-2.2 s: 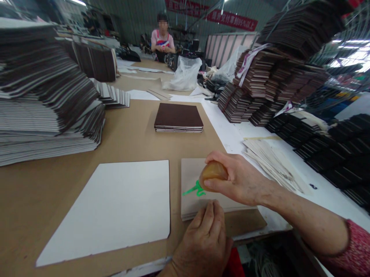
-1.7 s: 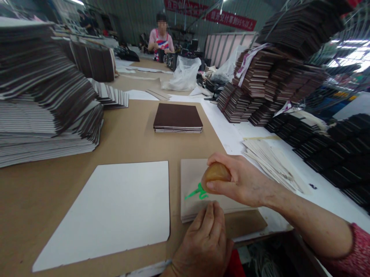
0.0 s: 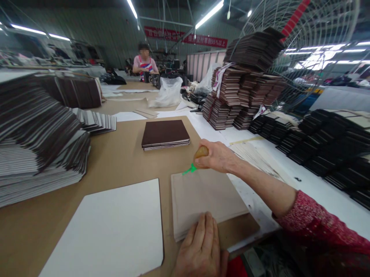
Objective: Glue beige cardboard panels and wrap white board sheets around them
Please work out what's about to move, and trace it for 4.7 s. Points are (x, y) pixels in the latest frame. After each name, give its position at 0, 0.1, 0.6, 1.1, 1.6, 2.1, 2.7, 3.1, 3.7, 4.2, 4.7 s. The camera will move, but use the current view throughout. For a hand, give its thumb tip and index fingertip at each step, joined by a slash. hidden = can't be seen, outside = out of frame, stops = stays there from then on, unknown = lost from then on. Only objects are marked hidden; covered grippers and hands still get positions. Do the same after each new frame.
amber glue bottle with green nozzle: (201, 156) (204, 155) (224, 154) (244, 153) (238, 153) (229, 154) (202, 156) (199, 155) (212, 154) (196, 157) (232, 154)
right hand: (197, 161)/(199, 153) (200, 161)/(202, 153) (221, 158)/(225, 153) (239, 156)/(244, 152) (235, 155)/(238, 150) (225, 156)/(228, 151) (199, 160)/(202, 154) (197, 160)/(198, 153) (210, 157)/(211, 151) (194, 163)/(196, 153) (230, 156)/(232, 151)

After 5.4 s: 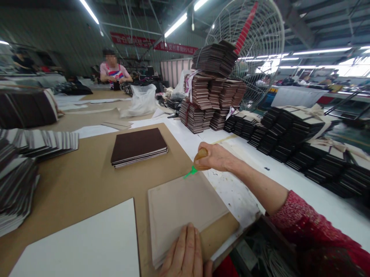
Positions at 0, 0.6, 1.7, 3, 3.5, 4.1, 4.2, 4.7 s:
amber glue bottle with green nozzle: (200, 158) (210, 157) (223, 161) (244, 181) (228, 166) (230, 169) (227, 167) (231, 168)
right hand: (198, 162)/(201, 156) (208, 161)/(210, 155) (221, 165)/(222, 159) (243, 188)/(242, 179) (225, 171)/(226, 163) (227, 175)/(229, 166) (223, 172)/(226, 165) (226, 173)/(229, 165)

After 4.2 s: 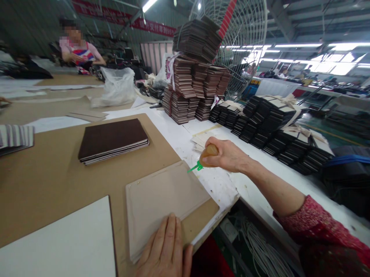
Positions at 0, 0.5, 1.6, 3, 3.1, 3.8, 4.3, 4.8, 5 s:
amber glue bottle with green nozzle: (208, 155) (212, 156) (222, 170) (210, 155) (213, 158) (217, 162) (209, 154) (202, 149) (201, 147)
right hand: (204, 160)/(208, 153) (207, 161)/(211, 153) (219, 177)/(221, 168) (205, 159)/(210, 153) (209, 162)/(212, 156) (213, 167)/(217, 161) (204, 158)/(209, 154) (197, 153)/(203, 147) (196, 152)/(202, 146)

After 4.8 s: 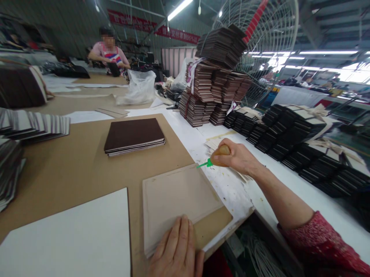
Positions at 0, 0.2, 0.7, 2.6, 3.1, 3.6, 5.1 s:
amber glue bottle with green nozzle: (220, 155) (218, 153) (225, 158) (219, 140) (200, 136) (200, 147) (200, 147)
right hand: (214, 158)/(220, 153) (213, 157)/(219, 152) (221, 162)/(225, 157) (224, 132)/(218, 132) (200, 138)/(203, 135) (206, 155)/(208, 143) (222, 205)/(220, 202)

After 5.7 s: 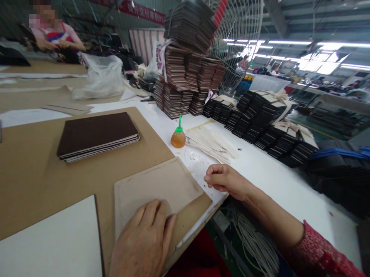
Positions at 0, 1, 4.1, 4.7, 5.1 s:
beige cardboard panel: (154, 195) (154, 195) (157, 195) (157, 190) (151, 183)
left hand: (169, 220)/(171, 206) (163, 267)/(171, 261) unknown
right hand: (204, 179)/(209, 181) (169, 219)/(137, 173) (202, 189)/(196, 188) (201, 185)/(198, 174) (198, 173)/(202, 163)

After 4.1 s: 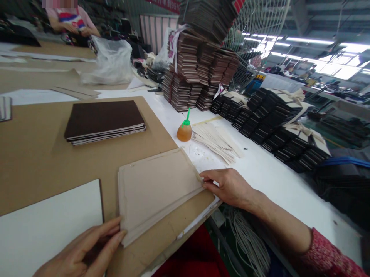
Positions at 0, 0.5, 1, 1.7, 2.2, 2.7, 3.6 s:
beige cardboard panel: (160, 185) (161, 180) (157, 173) (25, 162) hidden hidden outside
right hand: (206, 184)/(200, 182) (205, 179)/(204, 168) (205, 167)/(209, 157) (144, 191)/(138, 170) outside/(116, 250) (100, 222)/(104, 221) (78, 191)/(104, 196)

